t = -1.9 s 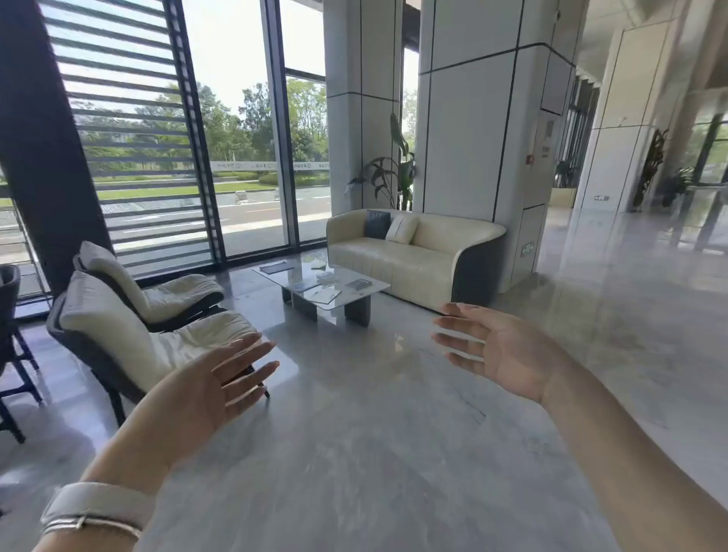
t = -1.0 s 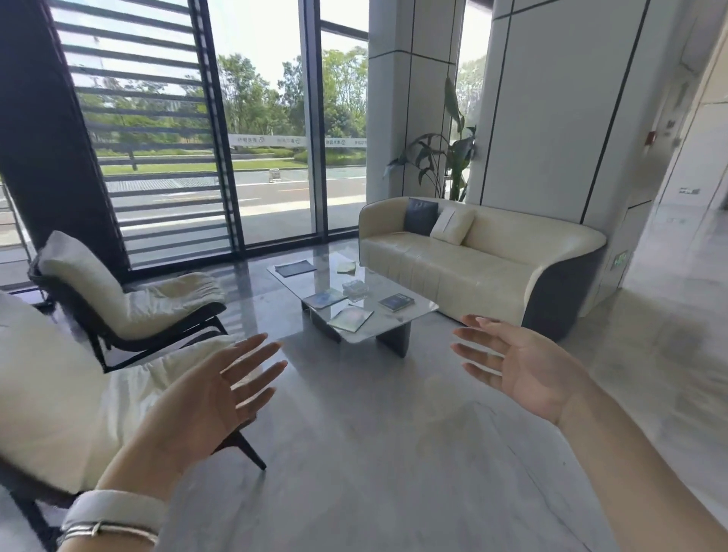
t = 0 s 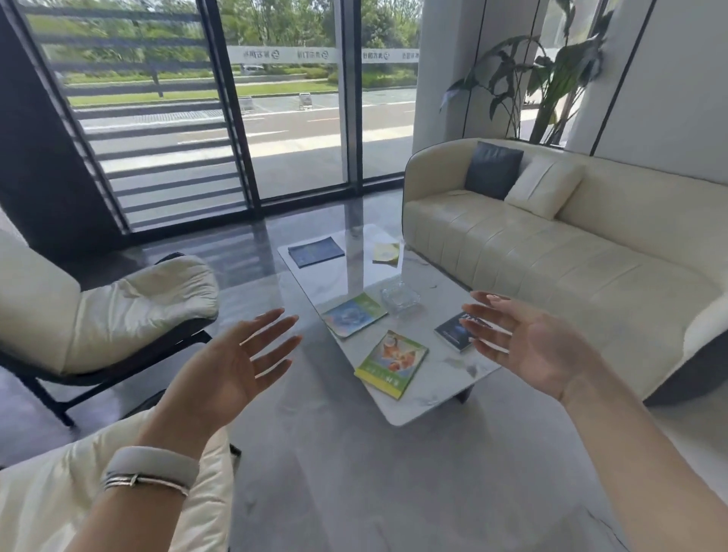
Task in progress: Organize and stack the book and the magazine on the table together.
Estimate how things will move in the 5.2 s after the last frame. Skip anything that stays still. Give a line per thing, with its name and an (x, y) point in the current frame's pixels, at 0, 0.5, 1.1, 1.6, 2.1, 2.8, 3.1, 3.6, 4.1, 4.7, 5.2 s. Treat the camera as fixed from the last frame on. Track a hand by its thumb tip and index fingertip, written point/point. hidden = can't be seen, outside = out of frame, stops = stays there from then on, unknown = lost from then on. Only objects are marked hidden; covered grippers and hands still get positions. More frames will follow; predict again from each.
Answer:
green magazine with blue swirl picture: (354, 315) (354, 315) (354, 315) (354, 315) (351, 324) (370, 356) (392, 400) (383, 413) (350, 377) (373, 396) (373, 396)
left hand: (272, 319)/(290, 311) (265, 229)/(278, 224) (316, 215)/(325, 215) (347, 256)/(350, 258) (344, 304)/(344, 302) (366, 315)/(367, 319) (378, 347)/(382, 346) (376, 349)/(377, 349) (361, 319)/(363, 316) (356, 296)/(359, 294) (438, 313)/(442, 315)
right hand: (489, 300)/(472, 295) (381, 226)/(371, 224) (387, 226)/(382, 224) (388, 273)/(386, 272) (365, 317)/(370, 326) (388, 325)/(388, 326) (410, 362)/(415, 364) (408, 366)/(414, 374) (375, 339)/(379, 344) (367, 320)/(373, 324) (452, 330)/(461, 335)

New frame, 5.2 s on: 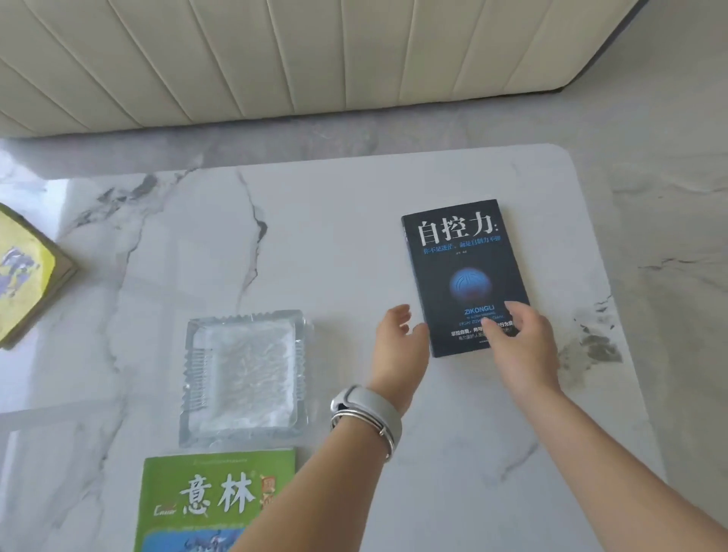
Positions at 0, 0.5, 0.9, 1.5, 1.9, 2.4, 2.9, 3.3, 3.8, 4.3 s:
black book: (468, 275) (467, 275) (397, 281) outside outside (11, 299) (12, 524) outside outside outside
yellow book: (25, 271) (25, 271) (25, 271) (25, 271) (25, 271) (81, 366) (34, 450) outside outside outside
left hand: (421, 324)/(410, 302) (431, 293)/(433, 280) (353, 298)/(365, 285) outside outside outside outside outside outside outside
right hand: (487, 316)/(501, 298) (495, 285)/(499, 292) (428, 288)/(440, 285) (15, 257)/(20, 249) (16, 245)/(28, 232) (25, 280)/(66, 288) (48, 531)/(65, 526) outside outside outside

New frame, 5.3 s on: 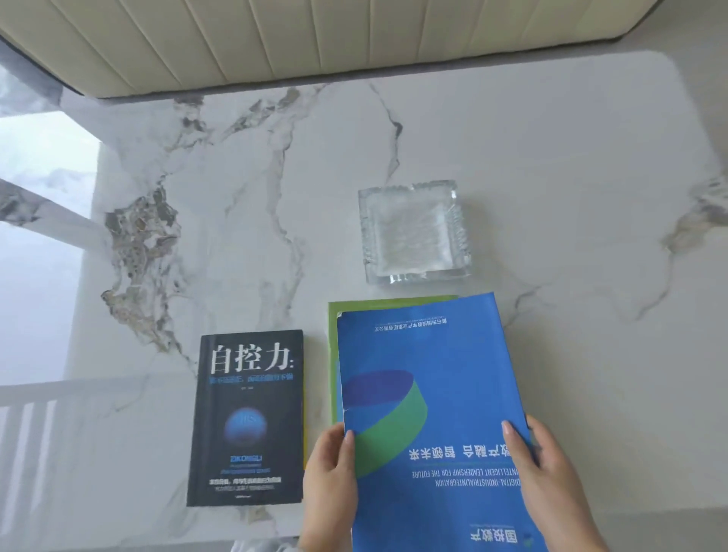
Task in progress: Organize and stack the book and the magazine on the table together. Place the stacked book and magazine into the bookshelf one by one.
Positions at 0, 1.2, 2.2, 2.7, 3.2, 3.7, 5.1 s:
black book: (248, 417) (246, 417) (393, 408) (392, 405) (367, 441) hidden hidden
yellow book: (305, 438) hidden hidden hidden outside hidden hidden
blue brochure: (435, 430) (441, 385) (441, 385) (460, 383) (446, 386) outside hidden
left hand: (351, 432)/(356, 423) (197, 385)/(218, 405) (345, 401)/(337, 378) (379, 384)/(340, 392) (345, 427)/(323, 429) unknown
right hand: (501, 427)/(492, 417) (248, 417)/(291, 400) (419, 407)/(435, 377) (438, 396)/(453, 404) (414, 412)/(424, 406) unknown

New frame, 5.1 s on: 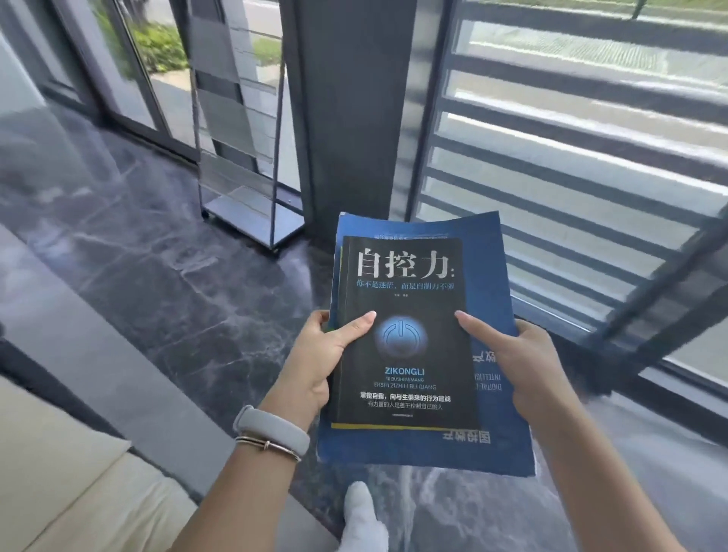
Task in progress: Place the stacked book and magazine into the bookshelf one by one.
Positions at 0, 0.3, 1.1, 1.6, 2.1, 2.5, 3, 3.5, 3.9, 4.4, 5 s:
black book: (403, 331) (317, 211) (190, 98) (130, 57) (137, 37) (153, 26) (179, 5) outside (201, 22) (202, 40) (186, 9)
yellow book: (381, 428) (302, 225) (184, 78) (88, 20) (94, 5) outside outside outside outside stops
blue brochure: (483, 307) (372, 184) (218, 88) (153, 43) (128, 17) (156, 15) (167, 29) (165, 29) (169, 31) (168, 29) (176, 29)
left hand: (376, 315)/(355, 315) (296, 203)/(295, 212) (175, 91)/(178, 104) (112, 45)/(121, 60) (110, 22)/(124, 40) (136, 22)/(147, 34) (132, 15)/(139, 24) (129, 9)/(135, 20) (133, 12)/(137, 21) (133, 12)/(137, 18) (140, 12)/(148, 23)
right hand: (454, 313)/(462, 319) (350, 187)/(359, 196) (204, 80)/(212, 66) (135, 46)/(149, 57) (143, 29)/(154, 38) (155, 16)/(161, 23) outside outside (204, 18)/(211, 23) (207, 34)/(215, 37) (169, 11)/(169, 11)

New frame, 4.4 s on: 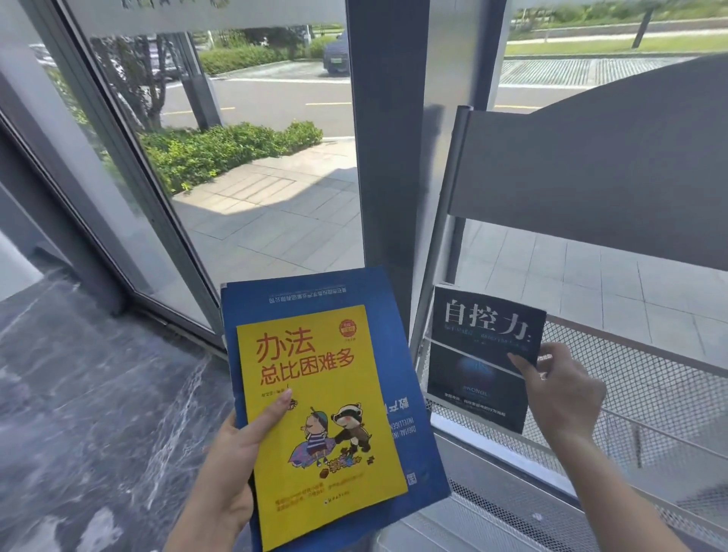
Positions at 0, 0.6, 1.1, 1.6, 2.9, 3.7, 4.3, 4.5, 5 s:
green magazine with blue swirl picture: hidden hidden hidden hidden hidden hidden (699, 531) outside outside
black book: (483, 359) (509, 345) stops
yellow book: (320, 421) (370, 438) (463, 496) (723, 517) (631, 419) (642, 420) stops
blue brochure: (392, 376) (457, 399) (539, 387) (483, 497) (435, 483) (583, 518) outside outside outside
left hand: (295, 397)/(294, 386) (339, 415)/(343, 398) (433, 464)/(435, 444) (547, 538)/(540, 510) (453, 526)/(445, 520) outside outside outside outside/(655, 520)
right hand: (514, 348)/(535, 350) (468, 386)/(465, 380) (494, 442)/(529, 472) outside (684, 400)/(692, 414) outside outside outside outside

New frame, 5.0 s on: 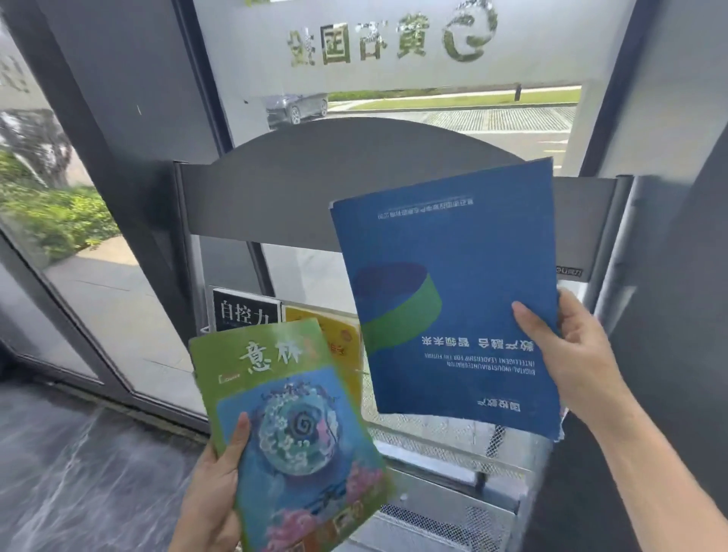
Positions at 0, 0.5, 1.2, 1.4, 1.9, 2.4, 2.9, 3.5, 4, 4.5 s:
green magazine with blue swirl picture: (296, 432) (261, 439) (251, 473) (248, 476) (255, 475) (256, 477) (267, 473) (153, 450) (230, 441) (250, 406)
green magazine with orange picture: hidden hidden hidden hidden hidden hidden hidden (58, 483) (149, 446) (153, 454)
blue brochure: (457, 298) (465, 277) (440, 315) (439, 341) (440, 361) (458, 365) (462, 357) (462, 357) hidden hidden
left hand: (249, 415)/(262, 406) (221, 414)/(235, 415) (205, 451)/(220, 448) (201, 453)/(217, 451) (205, 452)/(222, 444) (210, 457)/(224, 444) (202, 460)/(225, 444) (87, 421)/(123, 421) (135, 442)/(150, 438) (126, 450)/(142, 447)
right hand: (514, 302)/(515, 285) (508, 280)/(507, 271) (481, 320)/(481, 311) (484, 342)/(483, 350) (494, 360)/(493, 357) (506, 377)/(513, 382) (337, 400)/(352, 388) (201, 419)/(204, 417) (252, 433)/(254, 428) (267, 416)/(268, 412)

